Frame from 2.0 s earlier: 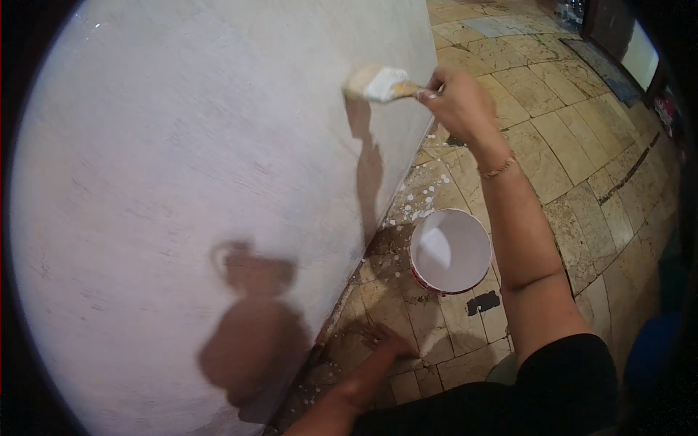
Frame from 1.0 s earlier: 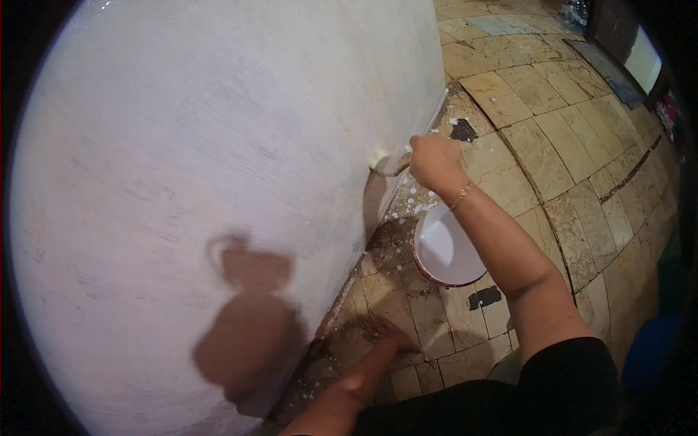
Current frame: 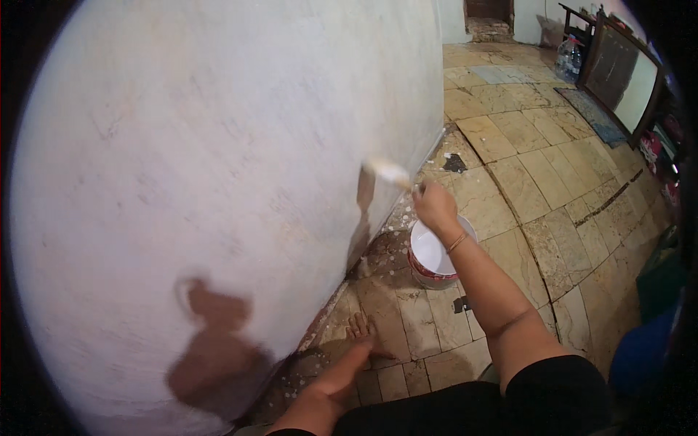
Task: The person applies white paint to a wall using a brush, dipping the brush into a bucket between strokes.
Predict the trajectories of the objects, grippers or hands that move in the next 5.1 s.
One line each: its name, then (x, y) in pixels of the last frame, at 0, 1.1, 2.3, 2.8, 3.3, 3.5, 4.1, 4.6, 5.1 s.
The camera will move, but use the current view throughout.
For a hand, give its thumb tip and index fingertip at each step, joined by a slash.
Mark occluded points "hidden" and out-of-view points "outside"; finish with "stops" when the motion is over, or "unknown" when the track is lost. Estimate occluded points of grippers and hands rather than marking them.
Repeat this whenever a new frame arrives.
wooden-handled paintbrush: (393, 174) (308, 136) (189, 106) (265, 255) (223, 221) (74, 103) (299, 278) (78, 70) (284, 248)
left hand: (392, 356)/(367, 316) (393, 355)/(370, 318) (401, 349)/(374, 315) (400, 348)/(374, 315) (406, 354)/(385, 323) (405, 354)/(387, 327) (405, 352)/(390, 335) (403, 350)/(393, 338) (408, 349)/(398, 340)
right hand: (413, 186)/(420, 188) (349, 118)/(360, 116) (248, 123)/(284, 123) (302, 288)/(310, 280) (259, 206)/(281, 193) (100, 90)/(131, 74) (339, 287)/(349, 279) (112, 61)/(146, 43) (330, 269)/(341, 263)

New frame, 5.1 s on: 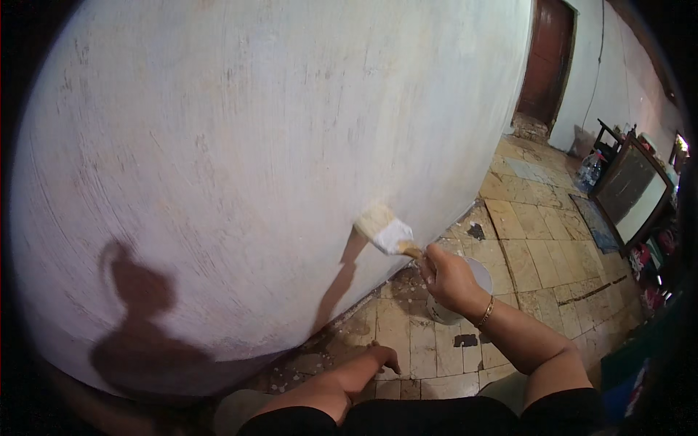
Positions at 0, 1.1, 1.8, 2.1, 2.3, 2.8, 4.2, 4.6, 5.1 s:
wooden-handled paintbrush: (390, 234) (367, 229) (273, 149) (365, 279) (399, 179) (358, 181) (392, 251) (409, 37) (372, 227)
right hand: (423, 259)/(432, 257) (403, 267)/(408, 254) (319, 210)/(305, 225) (392, 302)/(390, 309) (439, 238)/(437, 232) (400, 232)/(390, 201) (431, 265)/(421, 255) (479, 83)/(468, 65) (419, 266)/(404, 241)

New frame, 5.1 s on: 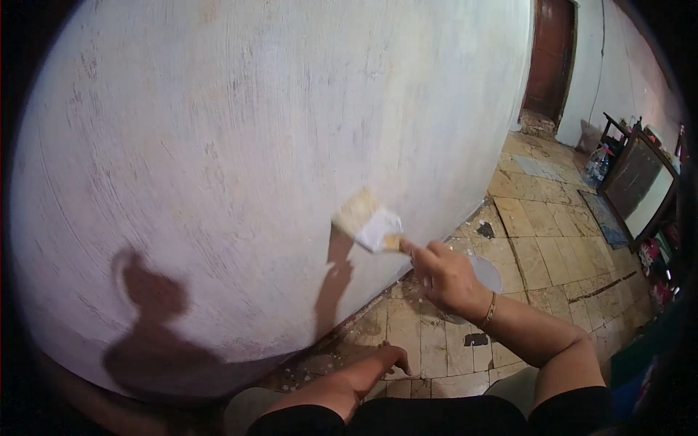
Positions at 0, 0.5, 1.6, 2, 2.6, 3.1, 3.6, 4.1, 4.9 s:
wooden-handled paintbrush: (376, 228) (334, 130) (287, 62) (274, 224) (361, 206) (346, 155) (373, 92) (329, 268) (377, 199)
left hand: (405, 375)/(397, 363) (408, 373)/(400, 364) (408, 372)/(397, 362) (410, 373)/(396, 364) (405, 375)/(393, 364) (405, 373)/(393, 365) (405, 376)/(394, 365) (409, 377)/(398, 366) (403, 376)/(390, 350)
right hand: (424, 265)/(408, 241) (444, 129)/(431, 123) (413, 110)/(385, 91) (348, 282)/(316, 246) (433, 206)/(417, 198) (392, 209)/(384, 189) (451, 170)/(420, 160) (370, 299)/(363, 306) (411, 229)/(403, 239)

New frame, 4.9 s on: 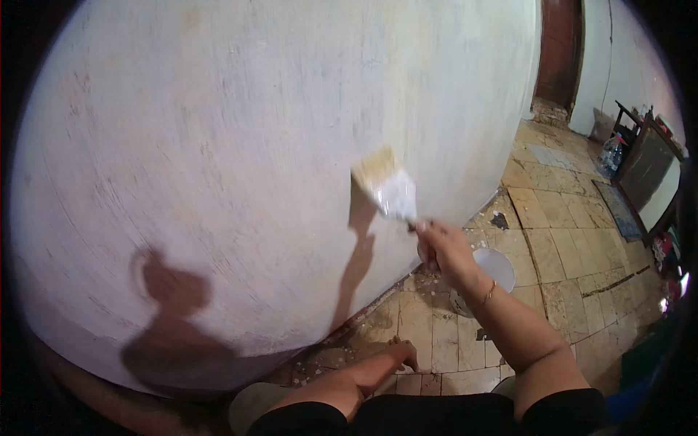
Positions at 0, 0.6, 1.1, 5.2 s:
wooden-handled paintbrush: (390, 192) (416, 38) (417, 275) (407, 293)
left hand: (418, 370)/(405, 343) (416, 368)/(399, 328) unknown
right hand: (425, 221)/(417, 232) (453, 88)/(442, 104) (431, 287)/(436, 294) (422, 308)/(427, 310)

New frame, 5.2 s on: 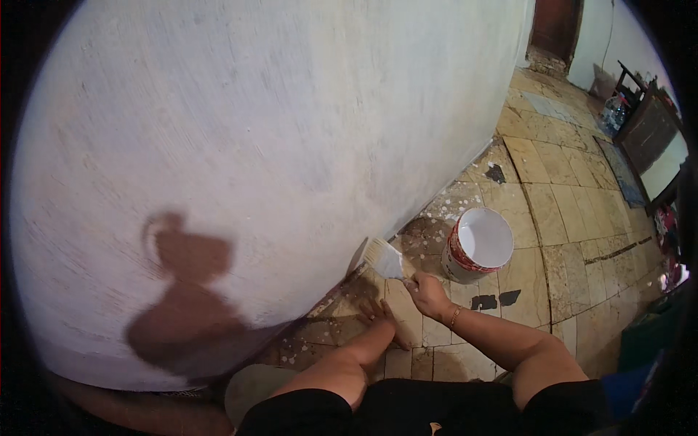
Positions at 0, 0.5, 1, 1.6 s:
wooden-handled paintbrush: (387, 262) (391, 224) (408, 234) (399, 237)
right hand: (405, 278)/(411, 279) (415, 240)/(421, 263) (408, 256)/(414, 264) (405, 253)/(409, 258)

